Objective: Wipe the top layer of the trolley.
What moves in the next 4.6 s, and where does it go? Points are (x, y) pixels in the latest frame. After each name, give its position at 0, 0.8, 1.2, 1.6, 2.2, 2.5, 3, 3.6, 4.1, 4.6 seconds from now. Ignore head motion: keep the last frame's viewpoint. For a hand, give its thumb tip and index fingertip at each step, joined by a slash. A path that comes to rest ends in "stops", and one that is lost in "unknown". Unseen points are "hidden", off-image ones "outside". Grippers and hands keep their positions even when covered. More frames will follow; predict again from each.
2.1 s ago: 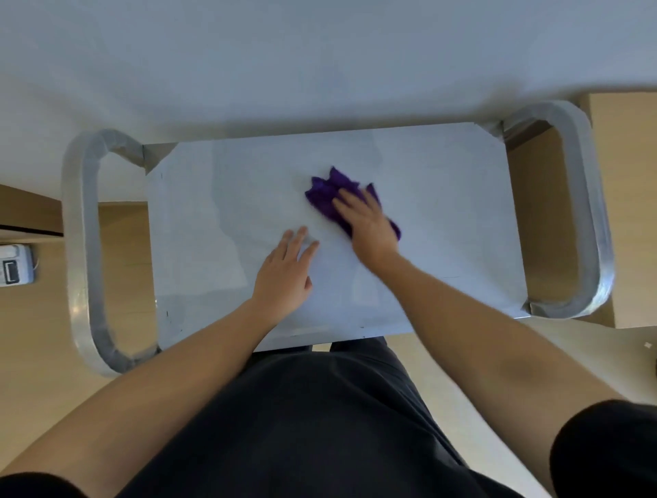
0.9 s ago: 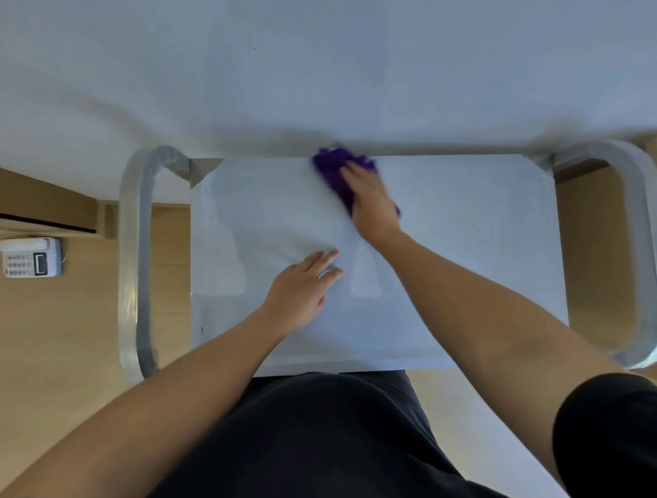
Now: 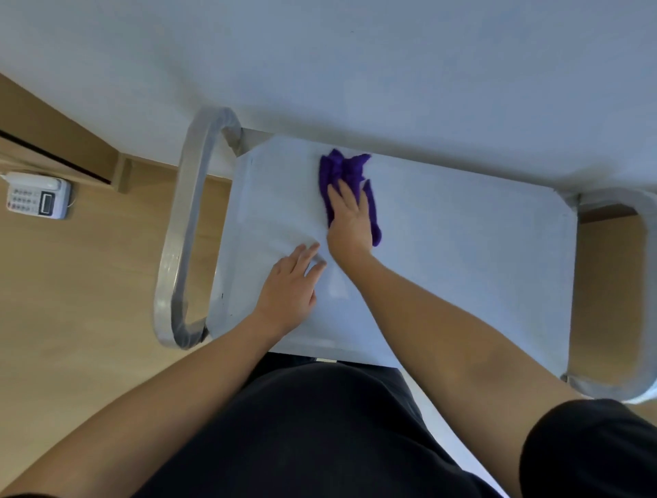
purple cloth: (348, 191) (448, 204) (557, 217) (519, 220) (555, 288) (543, 336) (414, 304) (320, 294) (327, 293) (344, 306)
left hand: (310, 287)/(321, 261) (396, 299)/(406, 277) (452, 298)/(465, 274) (455, 303)/(460, 278) (455, 332)/(464, 303) (418, 345)/(431, 321) (312, 349)/(326, 319) (296, 321)/(294, 301) (317, 300)/(318, 293) (341, 312)/(321, 289)
right hand: (340, 220)/(334, 181) (450, 233)/(444, 203) (552, 241)/(553, 213) (511, 238)/(507, 209) (548, 311)/(548, 282) (529, 355)/(536, 326) (397, 321)/(410, 289) (350, 302)/(340, 280) (337, 305)/(340, 291) (365, 314)/(356, 285)

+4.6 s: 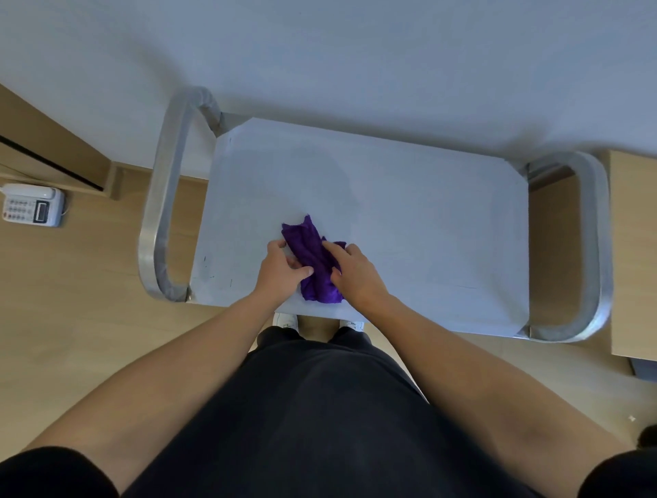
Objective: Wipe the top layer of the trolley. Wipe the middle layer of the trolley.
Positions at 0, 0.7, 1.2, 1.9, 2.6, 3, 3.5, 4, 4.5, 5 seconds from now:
purple cloth: (316, 261) (332, 264) (338, 261) (332, 270) (337, 266) (331, 274) (318, 295) (300, 391) (287, 387) (267, 297)
left hand: (313, 266)/(294, 247) (328, 260)/(327, 258) (315, 252)/(309, 239) (319, 289)/(310, 253) (306, 287)/(306, 275) (293, 298)/(293, 281) (264, 319)/(269, 310) (249, 397)/(253, 387) (228, 395)/(237, 382) (234, 314)/(234, 304)
right hand: (334, 265)/(326, 242) (340, 265)/(336, 255) (366, 255)/(366, 245) (347, 283)/(357, 271) (344, 288)/(355, 257) (305, 275)/(332, 256) (314, 307)/(319, 277) (305, 400)/(302, 374) (290, 397)/(292, 373) (269, 303)/(272, 288)

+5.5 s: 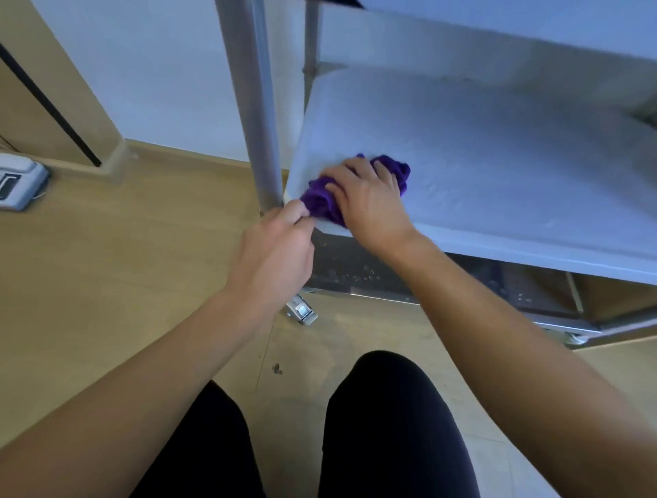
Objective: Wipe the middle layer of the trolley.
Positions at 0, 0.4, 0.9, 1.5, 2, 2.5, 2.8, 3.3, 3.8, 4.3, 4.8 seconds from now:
purple cloth: (351, 190) (357, 194) (341, 176) (347, 180) (363, 182) (362, 190) (356, 173) (444, 193) (385, 188) (457, 193) (438, 176)
left hand: (296, 238)/(304, 229) (304, 250)/(314, 228) (311, 252)/(318, 212) (324, 258)/(321, 223) (333, 243)/(331, 232) (337, 237)/(327, 231) (342, 249)/(333, 235) (377, 224)/(363, 221) (351, 227)/(350, 222) (381, 205)/(376, 197) (374, 196)/(367, 199)
right hand: (334, 181)/(331, 173) (341, 198)/(343, 181) (321, 177)/(322, 161) (327, 181)/(330, 166) (347, 183)/(348, 165) (349, 198)/(346, 176) (338, 173)/(338, 154) (429, 198)/(439, 165) (377, 199)/(390, 163) (462, 206)/(470, 170) (409, 162)/(437, 155)

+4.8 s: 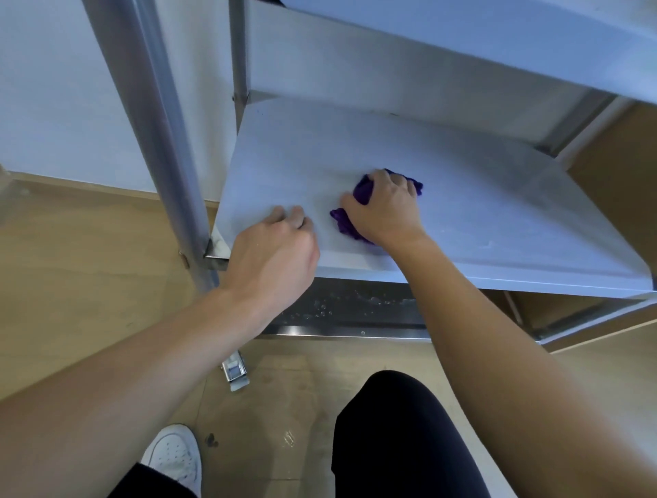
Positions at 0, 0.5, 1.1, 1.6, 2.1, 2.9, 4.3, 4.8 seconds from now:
purple cloth: (373, 205) (373, 188) (317, 167) (352, 164) (345, 140) (284, 127) (414, 190) (491, 203)
left hand: (305, 231)/(299, 234) (306, 214)/(296, 217) (300, 219)/(295, 218) (298, 217)/(293, 218) (303, 214)/(299, 214) (298, 213)/(293, 216) (406, 235)/(391, 235) (397, 245)/(389, 240)
right hand: (342, 192)/(370, 185) (377, 183)/(365, 173) (325, 166)/(313, 160) (350, 159)/(341, 143) (346, 143)/(338, 125) (288, 130)/(271, 110) (418, 192)/(407, 171) (491, 203)/(484, 183)

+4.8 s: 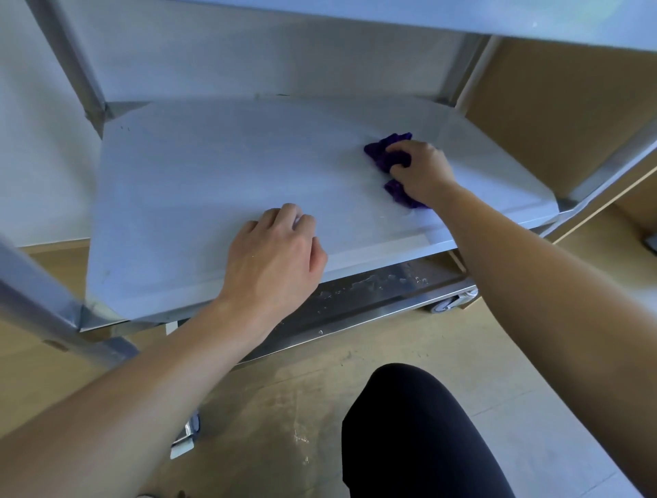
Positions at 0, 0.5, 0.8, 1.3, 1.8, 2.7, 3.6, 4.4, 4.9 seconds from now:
purple cloth: (396, 167) (345, 182) (290, 187) (222, 212) (302, 211) (483, 194) (469, 194) (499, 178) (417, 161)
left hand: (305, 240)/(298, 236) (297, 240)/(292, 233) (243, 243)/(238, 236) (190, 264)/(189, 255) (287, 248)/(283, 245) (383, 239)/(379, 239) (386, 241)/(382, 241) (391, 238)/(389, 243) (390, 237)/(389, 246)
right hand: (396, 168)/(385, 149) (348, 183)/(335, 160) (293, 186)/(278, 173) (232, 211)/(209, 190) (312, 215)/(292, 189) (488, 195)/(480, 172) (480, 194)/(469, 169) (496, 171)/(492, 166) (421, 166)/(403, 146)

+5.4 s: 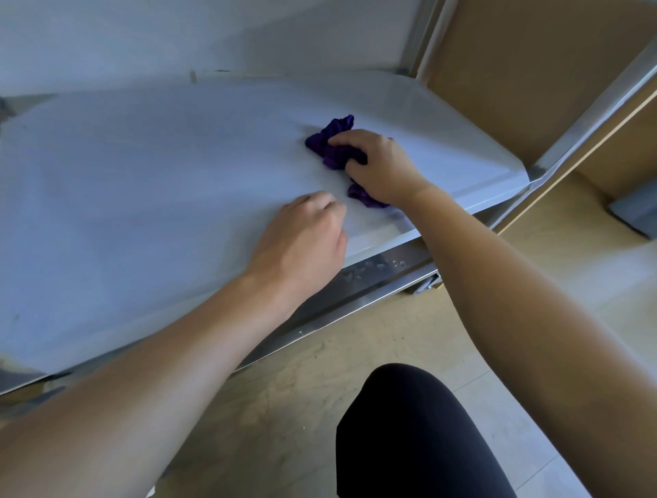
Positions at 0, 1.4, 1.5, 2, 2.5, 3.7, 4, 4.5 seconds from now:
purple cloth: (346, 158) (224, 160) (228, 154) (205, 117) (41, 133) (338, 148) (418, 159) (460, 157)
left hand: (327, 221)/(330, 221) (195, 249)/(205, 233) (177, 249)/(188, 235) (91, 254)/(105, 235) (75, 240)/(91, 233) (305, 194)/(297, 211) (348, 192)/(338, 209) (364, 194)/(362, 201)
right hand: (356, 160)/(333, 138) (239, 158)/(207, 138) (242, 151)/(212, 129) (209, 112)/(191, 96) (63, 133)/(25, 129) (350, 146)/(330, 130) (429, 153)/(412, 134) (452, 160)/(446, 143)

